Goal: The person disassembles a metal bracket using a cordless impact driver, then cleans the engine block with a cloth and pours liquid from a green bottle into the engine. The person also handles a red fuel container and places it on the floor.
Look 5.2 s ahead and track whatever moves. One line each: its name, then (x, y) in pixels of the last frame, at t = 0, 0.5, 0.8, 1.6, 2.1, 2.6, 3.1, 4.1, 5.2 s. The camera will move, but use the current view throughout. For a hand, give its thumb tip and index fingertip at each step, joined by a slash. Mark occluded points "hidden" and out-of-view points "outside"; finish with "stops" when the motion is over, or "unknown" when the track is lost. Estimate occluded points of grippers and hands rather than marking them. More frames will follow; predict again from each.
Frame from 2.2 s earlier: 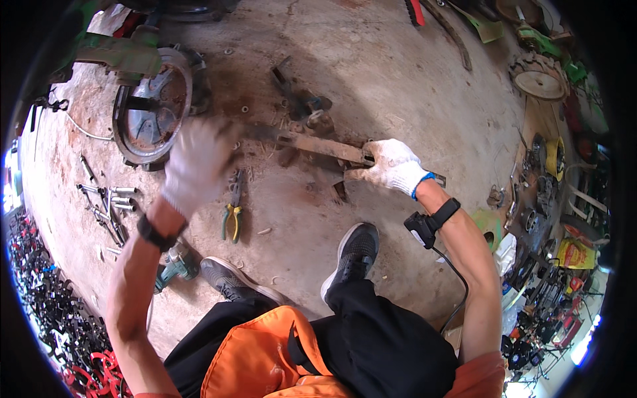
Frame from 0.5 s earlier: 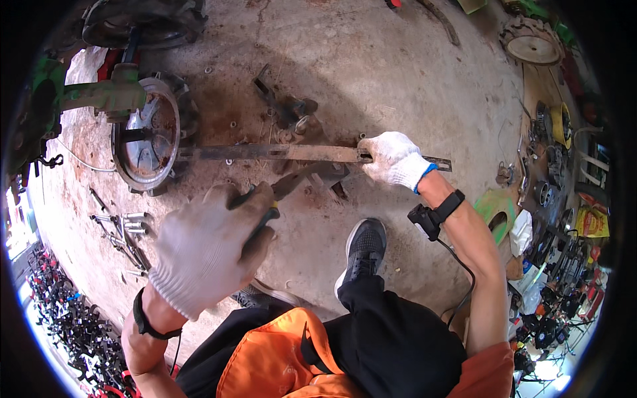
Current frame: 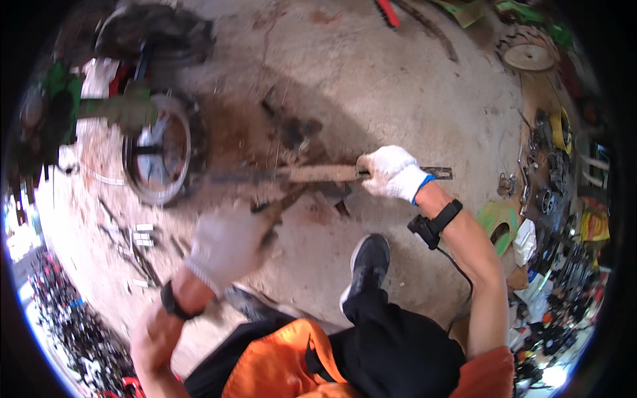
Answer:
long rusty metal bar: (318, 173) (316, 173) (317, 173) (320, 210) (374, 101) (330, 112) (312, 114) (466, 67) outside
rusty metal hitch bracket: (307, 147) (307, 147) (307, 147) (307, 147) (307, 147) (307, 147) (310, 155) (439, 114) outside
yellow and green handled pliers: (271, 212) (276, 224) (268, 219) (268, 269) (215, 213) (232, 215) (227, 214) stops
left hand: (271, 244)/(275, 214) (277, 249)/(293, 216) (271, 250)/(288, 214) (253, 289)/(258, 260) (223, 225)/(210, 205) (244, 230)/(222, 205) (326, 196)/(319, 181) (368, 136)/(355, 114) (370, 143)/(361, 110)
right hand: (368, 183)/(366, 171) (370, 184)/(368, 170) (369, 180)/(366, 167) (380, 196)/(371, 184) (418, 157)/(417, 156) (342, 168)/(360, 140) (325, 187)/(329, 162) (424, 150)/(424, 123) outside

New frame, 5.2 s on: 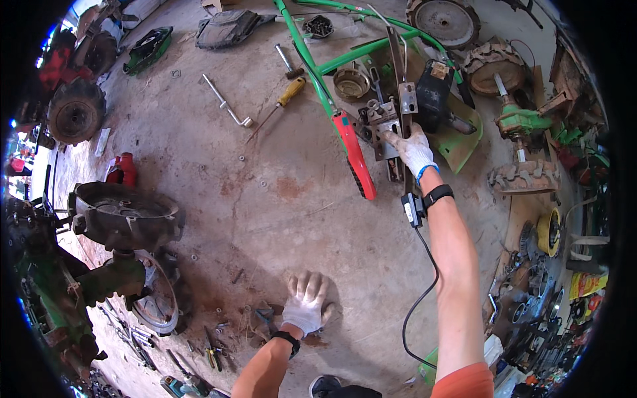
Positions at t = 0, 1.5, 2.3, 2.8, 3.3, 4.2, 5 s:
long rusty metal bar: (407, 104) (407, 140) stops
yellow and green handled pliers: (212, 350) (212, 350) (212, 357) (233, 378) stops
handful of bolts, nuts and washers: hidden hidden hidden (236, 333) (244, 316) (236, 314) (240, 349)
left hand: (331, 308)/(326, 280) (189, 374)/(186, 366) (215, 366)/(220, 353) (207, 348)/(195, 333) (214, 348)/(214, 339) (219, 332)/(218, 326) (235, 345)/(236, 338)
right hand: (385, 136)/(407, 128) (272, 321)/(272, 312) (275, 325)/(279, 313) (236, 339)/(234, 326) (235, 313)/(241, 303) (233, 317)/(240, 307) (236, 344)/(236, 339)

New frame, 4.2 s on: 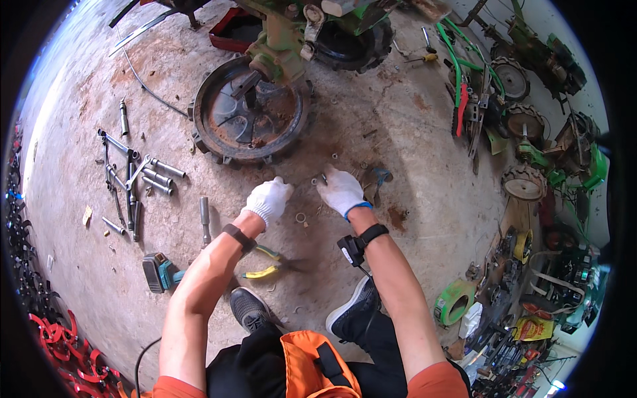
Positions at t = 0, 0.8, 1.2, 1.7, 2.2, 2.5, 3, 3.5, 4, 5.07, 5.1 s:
handful of bolts, nuts and washers: (321, 179) (350, 199) (326, 214) (322, 220) (482, 155) (446, 186) (403, 213) (394, 218) (429, 188) (427, 128) (424, 127)
left hand: (286, 198)/(285, 191) (296, 219)/(299, 212) (299, 205)/(302, 196) (317, 185)/(319, 183) (299, 174)/(305, 167) (308, 182)/(304, 174) (331, 154)/(326, 148) (353, 169)/(352, 162) (357, 157)/(353, 155) (314, 169)/(314, 167) (317, 165)/(318, 163)
right hand: (319, 180)/(327, 175) (355, 188)/(351, 185) (320, 217)/(326, 210) (315, 225)/(323, 217) (465, 166)/(461, 159) (443, 182)/(432, 176) (399, 213)/(398, 208) (390, 222)/(390, 215) (437, 184)/(422, 183) (431, 115)/(419, 111) (427, 113)/(416, 110)

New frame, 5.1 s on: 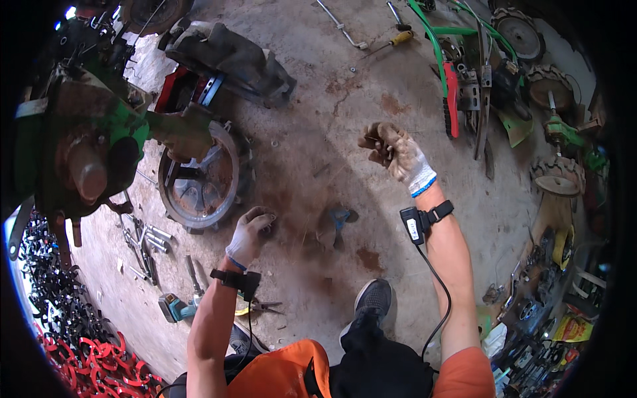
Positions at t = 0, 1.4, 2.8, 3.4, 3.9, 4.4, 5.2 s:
handful of bolts, nuts and washers: (383, 148) hidden (371, 157) (361, 153) (429, 146) (371, 165) (444, 37)
left hand: (269, 217)/(272, 213) (290, 147)/(287, 144) (248, 144)/(246, 139) (260, 145)/(264, 143) (264, 150)/(266, 146) (363, 167)/(365, 154) (377, 135)/(372, 108)
right hand: (382, 129)/(370, 127) (314, 141)/(314, 137) (377, 138)/(367, 141) (366, 133)/(356, 137) (440, 127)/(428, 125) (377, 142)/(363, 144) (455, 28)/(445, 27)

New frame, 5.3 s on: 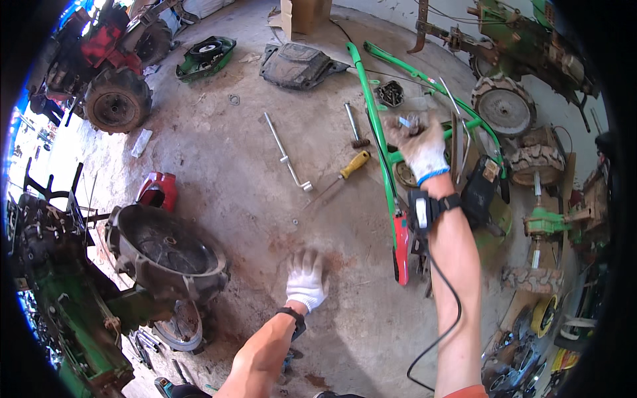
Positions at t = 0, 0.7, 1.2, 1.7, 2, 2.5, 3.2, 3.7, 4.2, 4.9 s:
left hand: (327, 277)/(320, 253) (331, 272)/(325, 248) (263, 346)/(263, 333) (175, 347)/(176, 334) (129, 321)/(134, 309) (128, 327)/(133, 315) (137, 330)/(138, 313) (133, 334)/(134, 319) (135, 333)/(136, 318) (136, 333)/(140, 313)
right hand: (429, 114)/(410, 117) (321, 278)/(319, 268) (257, 342)/(253, 330) (153, 322)/(149, 293) (196, 311)/(177, 302) (173, 359)/(160, 335) (183, 377)/(164, 349) outside/(153, 376) (209, 393)/(160, 368) (227, 381)/(206, 358)

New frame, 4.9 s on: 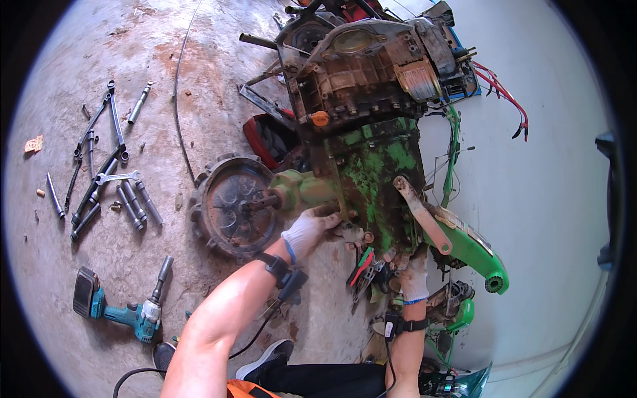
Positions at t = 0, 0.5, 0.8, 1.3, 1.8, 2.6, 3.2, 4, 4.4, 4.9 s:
left hand: (341, 215)/(345, 207) (342, 215)/(349, 207) (346, 211)/(353, 204) (339, 184)/(345, 173) (340, 186)/(347, 183) (322, 190)/(325, 191) (336, 180)/(330, 173) (330, 184)/(326, 169) (322, 183)/(319, 176) (322, 185)/(319, 178)
right hand: (397, 259)/(403, 246) (401, 251)/(417, 235) (410, 254)/(418, 239) (427, 275)/(429, 265) (429, 265)/(429, 252) (438, 257)/(429, 245) (424, 291)/(430, 280) (406, 285)/(412, 271) (392, 266)/(399, 249) (381, 261)/(396, 232)

